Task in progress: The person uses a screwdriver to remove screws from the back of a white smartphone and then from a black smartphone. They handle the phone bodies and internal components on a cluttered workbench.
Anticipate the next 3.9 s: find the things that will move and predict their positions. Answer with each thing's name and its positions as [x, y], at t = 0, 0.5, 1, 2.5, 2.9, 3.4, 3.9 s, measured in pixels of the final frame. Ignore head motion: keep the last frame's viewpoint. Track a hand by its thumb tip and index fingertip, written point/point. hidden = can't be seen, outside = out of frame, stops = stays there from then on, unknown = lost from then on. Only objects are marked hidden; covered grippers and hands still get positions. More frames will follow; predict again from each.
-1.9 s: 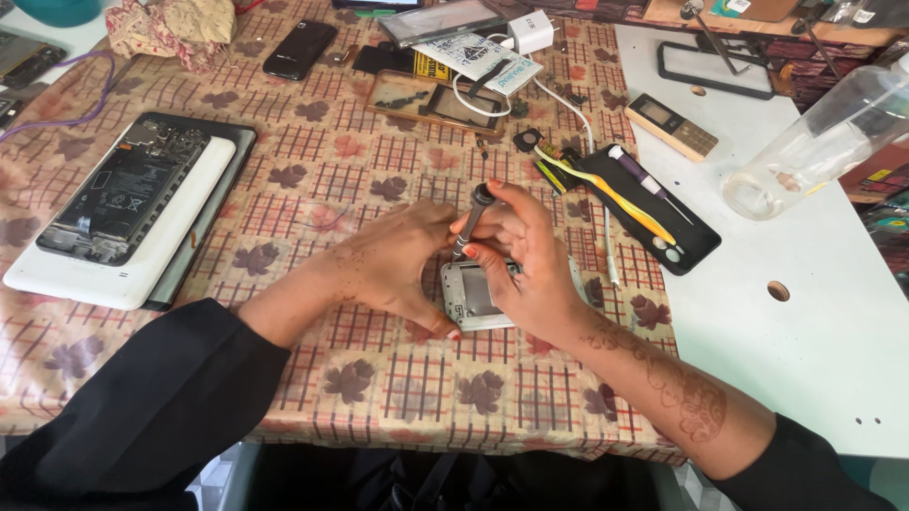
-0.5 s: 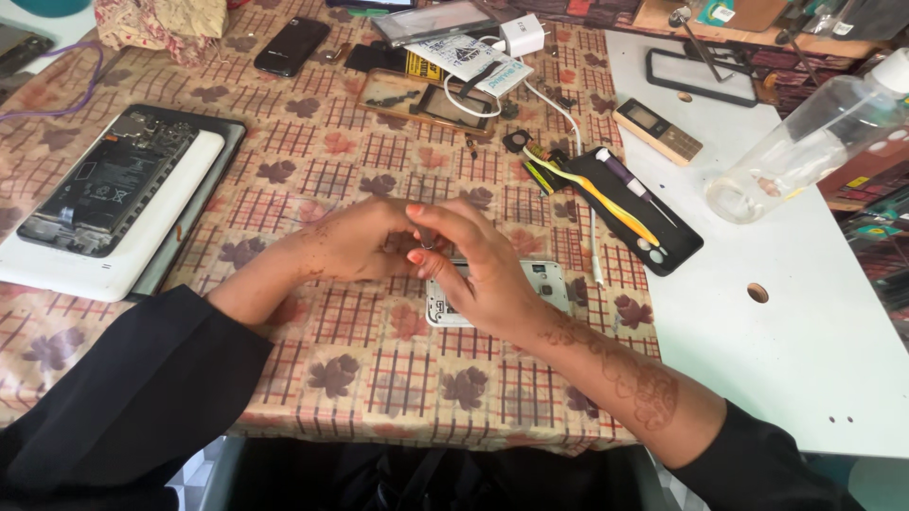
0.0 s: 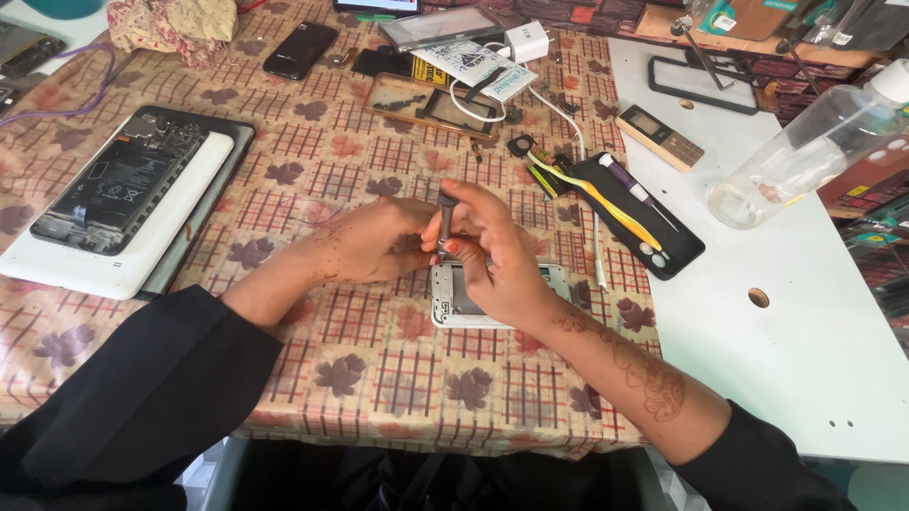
precision screwdriver: [445, 226] [451, 216] [456, 209] [463, 206] [454, 207] [455, 215] [451, 219]
left hand: [431, 264]/[434, 248] [426, 282]/[446, 249] stops
right hand: [440, 243]/[449, 179] [448, 239]/[463, 178] [448, 236]/[468, 171] [452, 238]/[476, 165] [452, 243]/[467, 171] stops

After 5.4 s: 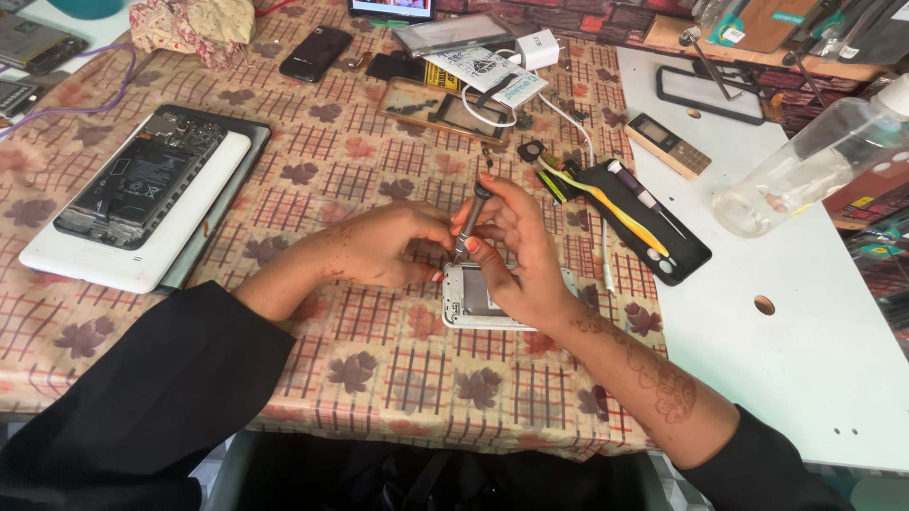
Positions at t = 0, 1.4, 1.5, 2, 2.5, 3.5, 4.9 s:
precision screwdriver: [470, 220] [528, 171] [541, 163] [511, 226] [502, 239] [763, 233] [758, 212]
white smartphone with back removed: [510, 298] [510, 298] [510, 298] [511, 298] [515, 290] [775, 277] [778, 301]
black smartphone with exposed battery: [141, 177] [141, 177] [141, 177] [141, 177] [141, 177] [178, 168] [450, 261]
left hand: [436, 287]/[452, 260] [338, 253]/[351, 239] [336, 254]/[349, 240] [358, 220]/[360, 190] [250, 157]/[175, 95] [196, 147]/[123, 134] [434, 220]/[448, 176]
right hand: [466, 243]/[485, 177] [522, 194]/[546, 121] [534, 187]/[560, 116] [509, 315]/[481, 203] [501, 333]/[468, 228] [743, 254]/[741, 240] [729, 224]/[737, 241]

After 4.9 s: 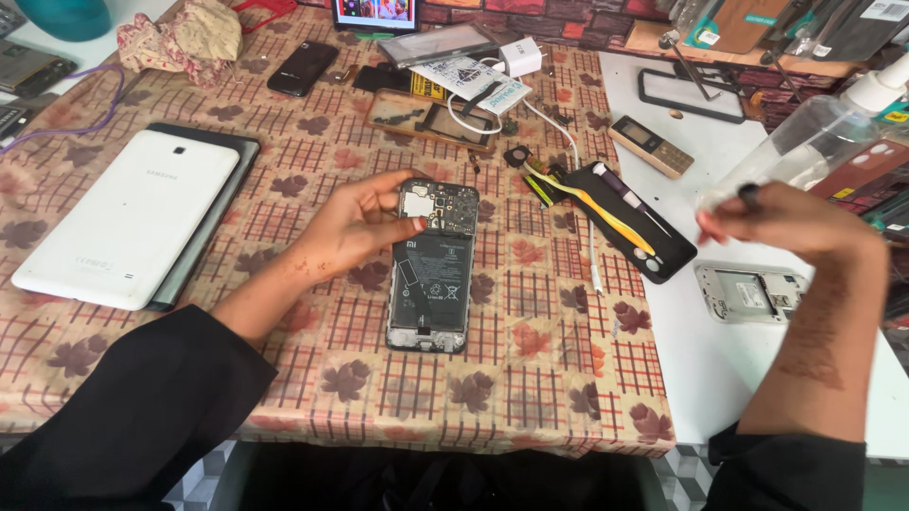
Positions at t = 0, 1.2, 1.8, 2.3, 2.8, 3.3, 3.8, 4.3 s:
precision screwdriver: [733, 209] [534, 215] [534, 212] [544, 205] [528, 216] [543, 185] stops
black smartphone with exposed battery: [432, 267] [438, 265] [447, 269] [461, 264] [471, 289] [465, 296] stops
left hand: [419, 228]/[431, 184] [426, 240]/[438, 185] [415, 252]/[436, 177] [413, 238]/[414, 160] [412, 224]/[411, 210] [347, 191]/[354, 184] [316, 276]/[317, 262] [349, 247]/[353, 240]
right hand: [707, 221]/[716, 237] [481, 230]/[481, 179] [494, 232]/[497, 223] [507, 232]/[514, 222] [502, 247]/[518, 231] [524, 192]/[525, 201] [526, 180]/[528, 161] [522, 184]/[535, 170]

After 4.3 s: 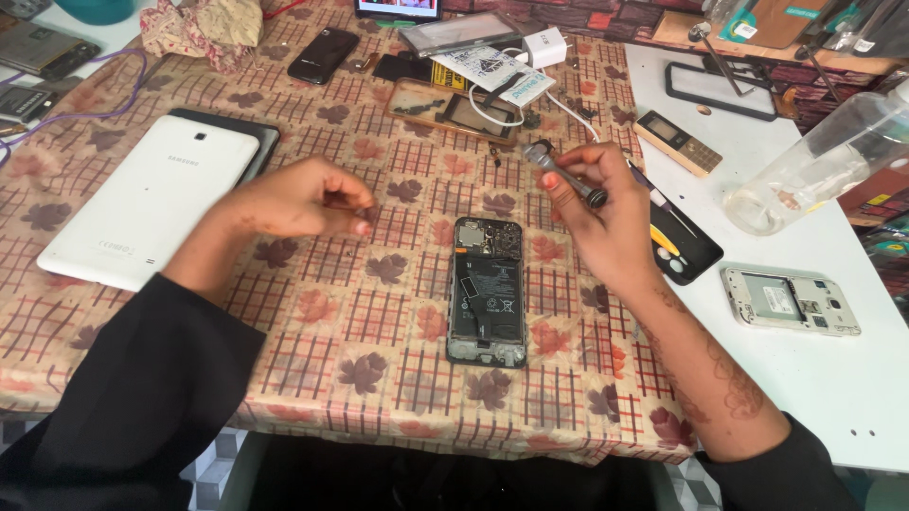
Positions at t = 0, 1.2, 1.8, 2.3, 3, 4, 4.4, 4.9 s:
precision screwdriver: [568, 177] [481, 246] [480, 247] [491, 237] [530, 202] [513, 210] stops
left hand: [368, 238]/[371, 231] [410, 240]/[413, 229] [413, 226]/[413, 216] [415, 227]/[412, 216] [422, 269]/[438, 260] [430, 280]/[440, 270] stops
right hand: [549, 178]/[563, 164] [491, 253]/[478, 241] [489, 254]/[476, 244] [502, 239]/[490, 228] [547, 187]/[535, 189] [525, 197]/[517, 205] stops

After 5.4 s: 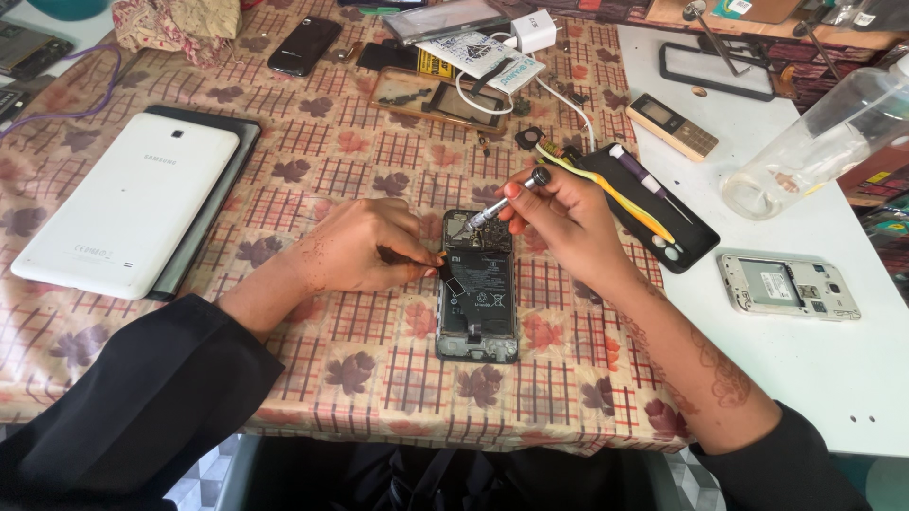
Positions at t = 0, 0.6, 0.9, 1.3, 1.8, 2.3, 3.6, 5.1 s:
precision screwdriver: [504, 202] [504, 210] [497, 220] [493, 209] [432, 201] [461, 199] [465, 194] [457, 201]
left hand: [421, 274]/[431, 265] [421, 273]/[432, 266] [421, 274]/[431, 265] [423, 276]/[430, 265] [419, 275]/[430, 268] [420, 281]/[432, 266] [447, 269]/[454, 220] [431, 275]/[463, 229]
right hand: [515, 191]/[508, 198] [510, 203]/[504, 205] [498, 219]/[499, 215] [486, 208]/[491, 203] [427, 209]/[430, 156] [452, 217]/[471, 157] [458, 214]/[482, 151] [453, 222]/[471, 166]

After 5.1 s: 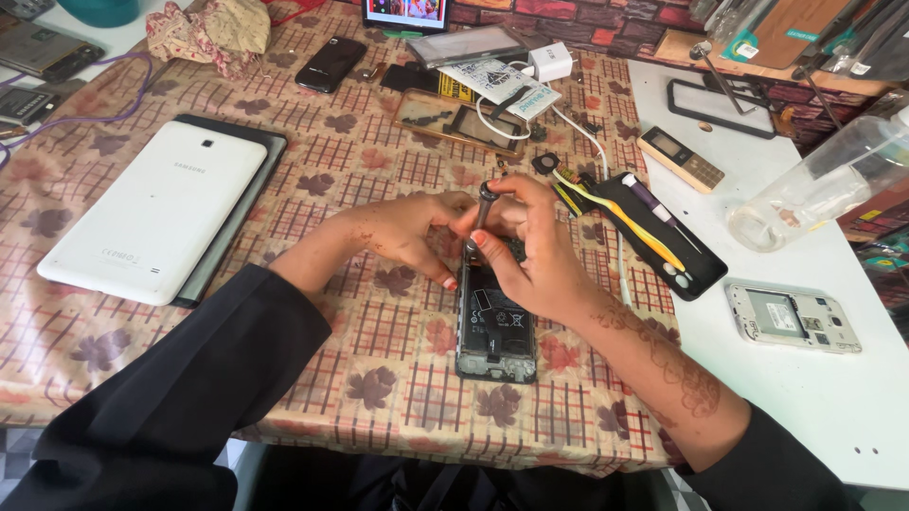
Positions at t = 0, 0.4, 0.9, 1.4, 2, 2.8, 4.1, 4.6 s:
left hand: [446, 291]/[478, 247] [447, 293]/[469, 253] [447, 291]/[466, 252] [446, 294]/[468, 256] [348, 254]/[352, 243] [360, 272]/[367, 261] [400, 233]/[394, 243] [392, 256]/[366, 257]
right hand: [474, 241]/[495, 188] [474, 234]/[498, 176] [463, 246]/[485, 193] [468, 238]/[495, 181] [479, 224]/[507, 180] [491, 217]/[523, 184] [480, 221]/[514, 182] [481, 221]/[513, 182]

